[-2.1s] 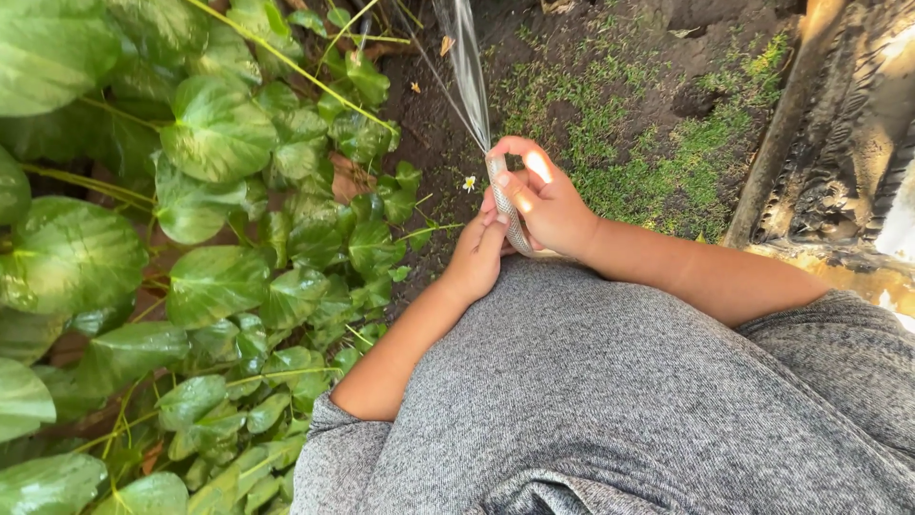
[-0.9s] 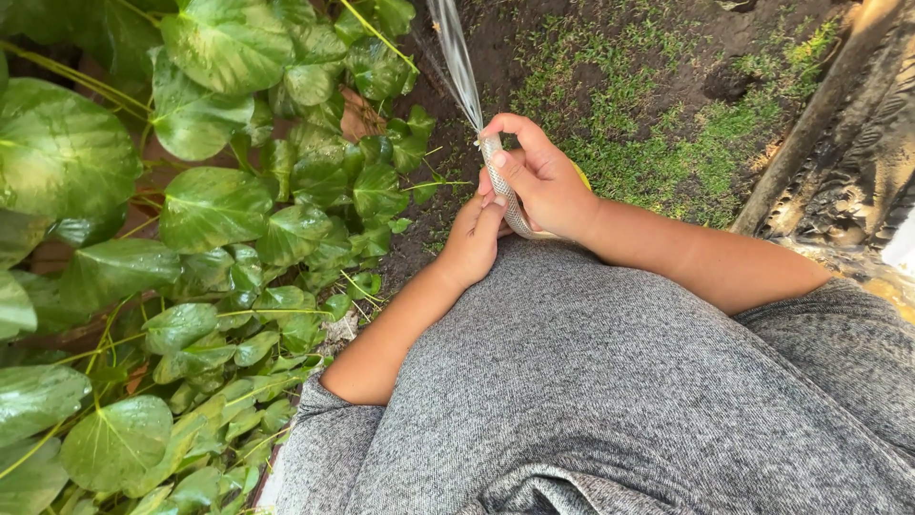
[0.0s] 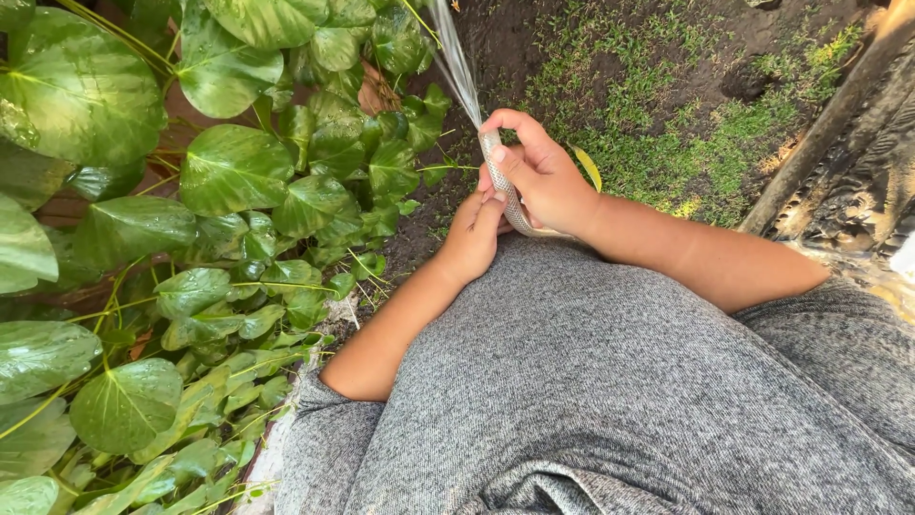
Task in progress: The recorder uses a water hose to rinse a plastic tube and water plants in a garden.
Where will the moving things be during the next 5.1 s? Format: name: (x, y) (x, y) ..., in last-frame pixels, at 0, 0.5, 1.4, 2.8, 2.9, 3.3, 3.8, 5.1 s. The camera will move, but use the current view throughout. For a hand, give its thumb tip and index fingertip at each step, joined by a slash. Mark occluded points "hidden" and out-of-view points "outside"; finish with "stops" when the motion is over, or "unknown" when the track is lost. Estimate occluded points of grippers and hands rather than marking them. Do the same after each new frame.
clear braided water hose: (502, 176) (505, 174) (514, 155) (460, 241) (465, 246) (490, 239) (566, 251) (405, 301)
left hand: (499, 196)/(519, 183) (499, 191)/(522, 182) (520, 185)/(536, 172) (430, 247)/(443, 220) (437, 250)/(449, 223) (468, 251)/(478, 222) (547, 268)/(549, 242) (369, 307)/(362, 271)
right hand: (496, 154)/(486, 131) (498, 143)/(488, 125) (511, 153)/(501, 122) (455, 226)/(448, 210) (461, 230)/(454, 213) (480, 220)/(471, 210) (552, 232)/(543, 228) (392, 287)/(385, 275)

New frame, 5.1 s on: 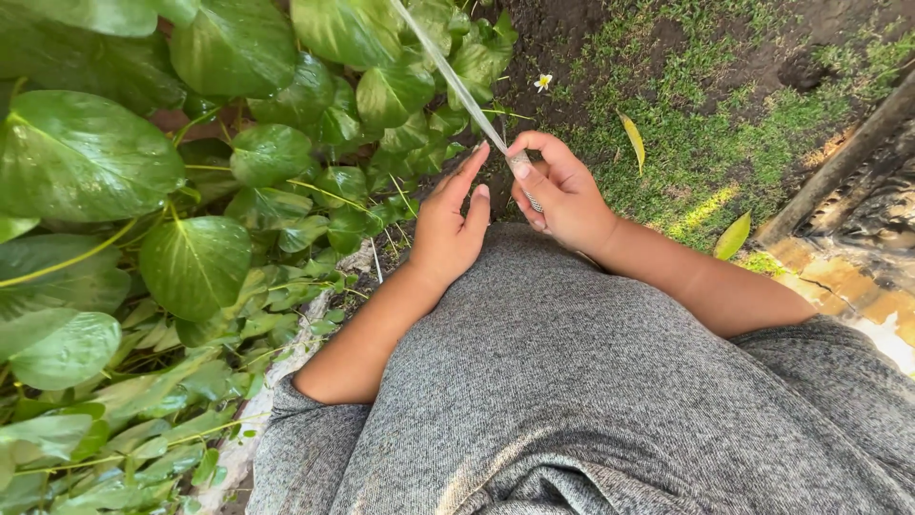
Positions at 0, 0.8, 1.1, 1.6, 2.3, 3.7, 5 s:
clear braided water hose: (529, 186) (599, 194) (620, 199) (635, 194) (674, 187) (689, 191) (687, 186)
left hand: (483, 191)/(485, 145) (551, 184)/(562, 141) (578, 183)/(593, 144) (600, 186)/(616, 148) (635, 185)/(655, 146) (648, 193)/(670, 153) (652, 184)/(683, 144)
right hand: (519, 167)/(509, 155) (604, 150)/(601, 145) (628, 153)/(623, 151) (643, 150)/(636, 148) (688, 147)/(683, 142) (705, 148)/(699, 143) (702, 151)/(697, 141)

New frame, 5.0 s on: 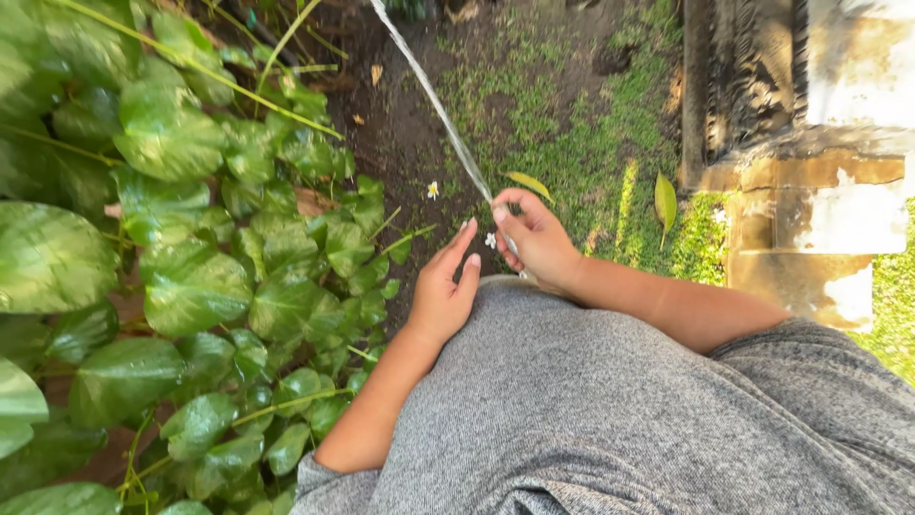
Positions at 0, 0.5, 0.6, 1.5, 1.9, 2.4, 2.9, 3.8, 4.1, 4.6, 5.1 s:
clear braided water hose: (510, 240) (509, 239) (510, 240) (507, 244) (508, 244) (508, 242) (491, 249) (468, 275) (477, 272) (491, 257) (465, 250)
left hand: (475, 262)/(473, 224) (476, 263)/(473, 225) (476, 263)/(472, 225) (475, 267)/(471, 230) (476, 265)/(473, 228) (476, 264)/(473, 227) (464, 272)/(460, 236) (444, 294)/(435, 260) (449, 292)/(443, 258) (462, 285)/(455, 250) (492, 277)/(498, 266)
right hand: (498, 214)/(493, 208) (499, 211)/(494, 208) (497, 212)/(492, 209) (496, 214)/(491, 211) (494, 215)/(490, 212) (494, 212)/(489, 210) (473, 222)/(470, 222) (445, 250)/(440, 247) (455, 245)/(453, 245) (472, 226)/(470, 227) (443, 211)/(439, 207)

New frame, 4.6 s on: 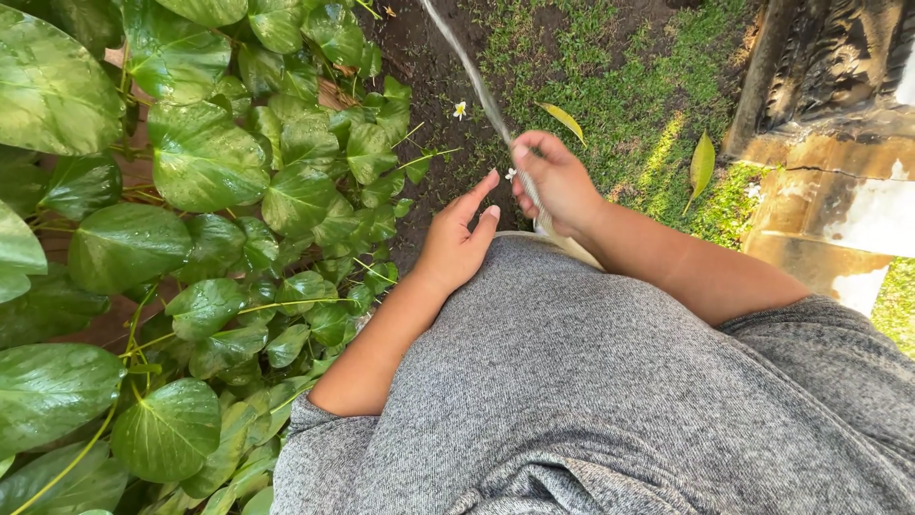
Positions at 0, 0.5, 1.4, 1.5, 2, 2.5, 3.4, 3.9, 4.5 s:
clear braided water hose: (530, 189) (502, 176) (496, 186) (498, 185) (507, 179) (510, 170) (521, 167) (515, 169) (497, 175)
left hand: (496, 214)/(495, 174) (524, 212)/(532, 201) (520, 235)/(530, 236) (521, 235)/(531, 234) (526, 233)/(536, 232) (532, 231)/(520, 236) (540, 228)/(528, 231) (537, 226)/(525, 231) (526, 228)/(510, 236)
right hand: (517, 151)/(513, 151) (488, 127)/(483, 122) (482, 135)/(484, 168) (485, 136)/(486, 168) (499, 132)/(497, 163) (501, 122)/(498, 159) (513, 119)/(511, 153) (505, 121)/(504, 156) (480, 130)/(484, 163)

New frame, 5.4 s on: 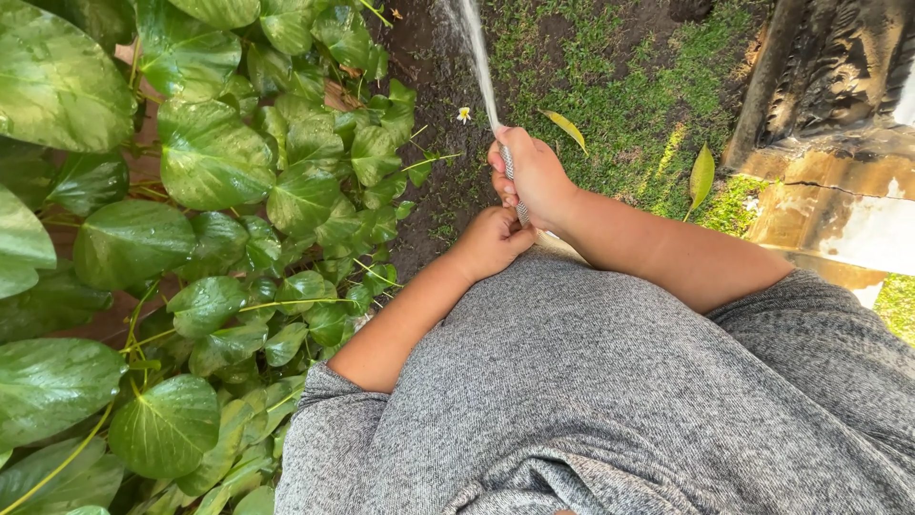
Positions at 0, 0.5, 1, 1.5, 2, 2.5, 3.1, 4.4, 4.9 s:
clear braided water hose: (512, 177) (520, 171) (527, 168) (529, 172) (530, 171) (531, 171) (512, 178) (480, 249) (532, 266)
left hand: (534, 233)/(515, 240) (541, 229)/(522, 235) (547, 228)/(529, 236) (547, 231)/(533, 234) (548, 230)/(528, 235) (551, 230)/(531, 232) (534, 233)/(517, 238) (491, 300)/(494, 293) (503, 294)/(521, 262)
right hand: (504, 131)/(502, 165) (514, 125)/(512, 159) (522, 122)/(518, 156) (524, 124)/(520, 157) (524, 124)/(521, 157) (527, 122)/(523, 156) (507, 128)/(503, 159) (481, 215)/(472, 240) (535, 228)/(526, 255)

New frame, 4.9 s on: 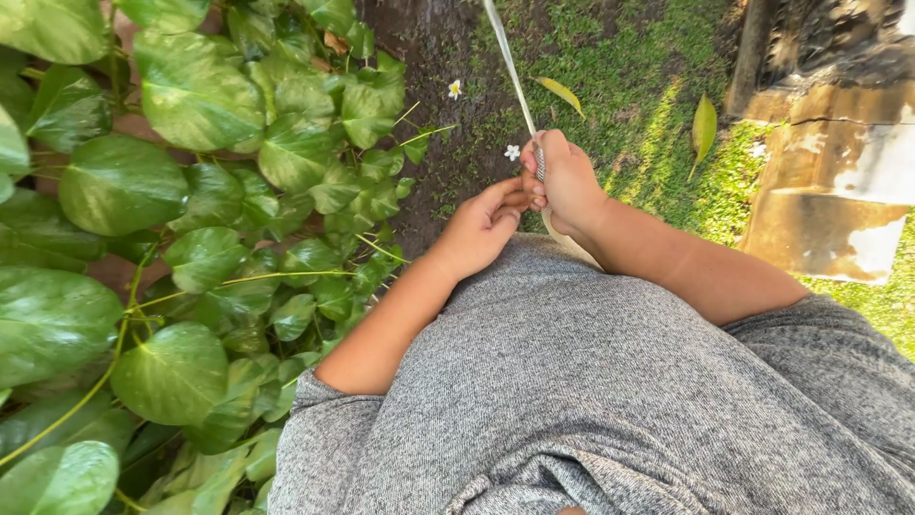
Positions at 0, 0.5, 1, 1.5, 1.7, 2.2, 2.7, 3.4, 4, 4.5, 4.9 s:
clear braided water hose: (542, 177) (644, 189) (658, 197) (659, 200) (654, 199) (636, 184) (614, 174) (604, 177) (618, 182) (628, 192) (634, 197)
left hand: (515, 217)/(530, 180) (605, 226)/(615, 188) (619, 242)/(625, 202) (626, 243)/(632, 205) (622, 242)/(631, 202) (599, 230)/(608, 191) (581, 214)/(593, 175) (573, 207)/(587, 172) (586, 211)/(601, 178) (598, 221)/(613, 187) (603, 228)/(616, 194)
right hand: (541, 136)/(534, 166) (644, 151)/(639, 182) (656, 159)/(653, 188) (658, 163)/(652, 190) (653, 161)/(647, 189) (635, 149)/(629, 176) (614, 136)/(608, 163) (606, 139)/(597, 166) (620, 146)/(611, 172) (633, 158)/(622, 181) (636, 164)/(627, 189)

